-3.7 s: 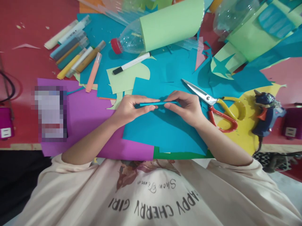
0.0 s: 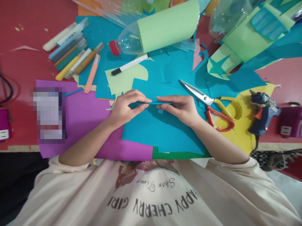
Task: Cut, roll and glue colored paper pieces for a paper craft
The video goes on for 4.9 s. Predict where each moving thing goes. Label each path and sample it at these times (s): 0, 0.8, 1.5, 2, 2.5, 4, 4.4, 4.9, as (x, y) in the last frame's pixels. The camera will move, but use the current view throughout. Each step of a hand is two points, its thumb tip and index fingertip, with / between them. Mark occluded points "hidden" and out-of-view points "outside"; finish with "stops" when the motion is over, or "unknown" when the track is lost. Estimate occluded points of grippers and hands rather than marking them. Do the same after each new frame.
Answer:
thin rolled teal paper stick: (155, 103) (151, 99) (139, 81) stops
left hand: (150, 106)/(151, 105) (144, 99)/(143, 100) (127, 83)/(130, 82) (133, 88)/(139, 84) (141, 101)/(143, 103) (144, 102)/(152, 99) (147, 106)/(155, 105) (153, 108)/(154, 105)
right hand: (160, 107)/(154, 101) (164, 100)/(165, 100) (162, 103)/(162, 107) (148, 124)/(140, 114) (159, 110)/(153, 104) (162, 102)/(157, 100) (159, 103)/(155, 104) (158, 106)/(154, 106)

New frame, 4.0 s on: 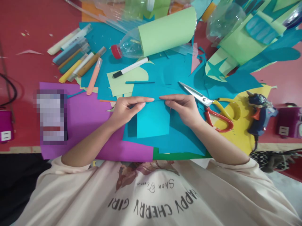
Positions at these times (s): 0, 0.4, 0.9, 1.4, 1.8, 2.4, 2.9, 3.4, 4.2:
left hand: (145, 103)/(152, 100) (148, 108)/(155, 106) (154, 109)/(155, 106) (151, 106)/(153, 104) (152, 106)/(153, 104) (154, 109)/(154, 107) (152, 105)/(153, 103) (149, 103)/(152, 100) (154, 112)/(153, 110)
right hand: (163, 103)/(158, 101) (159, 104)/(156, 105) (158, 107)/(155, 107) (158, 106)/(155, 108) (157, 107)/(154, 105) (156, 109)/(153, 109) (160, 104)/(156, 105) (163, 102)/(159, 105) (155, 112)/(153, 112)

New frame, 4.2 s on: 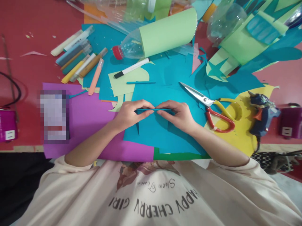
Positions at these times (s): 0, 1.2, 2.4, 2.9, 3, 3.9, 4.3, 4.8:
left hand: (155, 112)/(154, 110) (153, 106)/(155, 104) (155, 109)/(155, 105) (153, 107)/(153, 106) (154, 107)/(152, 107) (152, 105)/(155, 104) (151, 105)/(155, 103) (149, 106)/(154, 104)
right hand: (155, 112)/(153, 112) (161, 105)/(158, 106) (159, 108)/(157, 108) (160, 107)/(158, 110) (160, 107)/(159, 110) (161, 107)/(157, 108) (161, 106)/(157, 105) (162, 107)/(157, 105)

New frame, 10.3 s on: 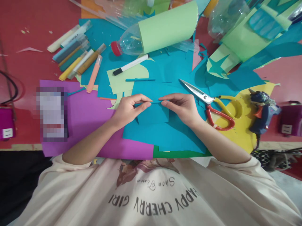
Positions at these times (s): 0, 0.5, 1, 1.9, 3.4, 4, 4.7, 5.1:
small teal paper piece: (153, 112) (151, 112) (153, 115) (159, 110) (162, 107) (162, 108) stops
left hand: (153, 103)/(152, 105) (152, 104)/(151, 104) (154, 107)/(154, 107) (153, 110)/(154, 114) (157, 125)/(157, 90) (159, 124)/(160, 93) (159, 129)/(158, 92) (159, 128)/(155, 91)
right hand: (158, 103)/(157, 102) (159, 106)/(156, 101) (156, 106)/(157, 111) (159, 100)/(160, 102) unknown

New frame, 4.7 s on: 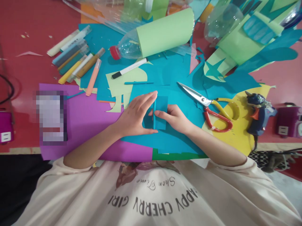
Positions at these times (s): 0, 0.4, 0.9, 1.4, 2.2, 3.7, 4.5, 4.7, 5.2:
small teal paper piece: (159, 112) (158, 111) (158, 111) (158, 112) (157, 111) (154, 112) (148, 111) (147, 109) (147, 109)
left hand: (158, 131)/(157, 96) (158, 131)/(154, 94) (157, 126)/(157, 95) (159, 128)/(158, 96) (157, 125)/(154, 94) (153, 112)/(151, 112) (151, 109)/(145, 109) (149, 107)/(143, 106) (149, 108)/(144, 105)
right hand: (151, 113)/(150, 118) (153, 109)/(167, 119) (149, 113)/(167, 118) (149, 115)/(166, 119) (154, 110)/(165, 121) (148, 118)/(161, 122) (149, 118)/(158, 124) (173, 116)/(174, 123) (238, 117)/(266, 119)

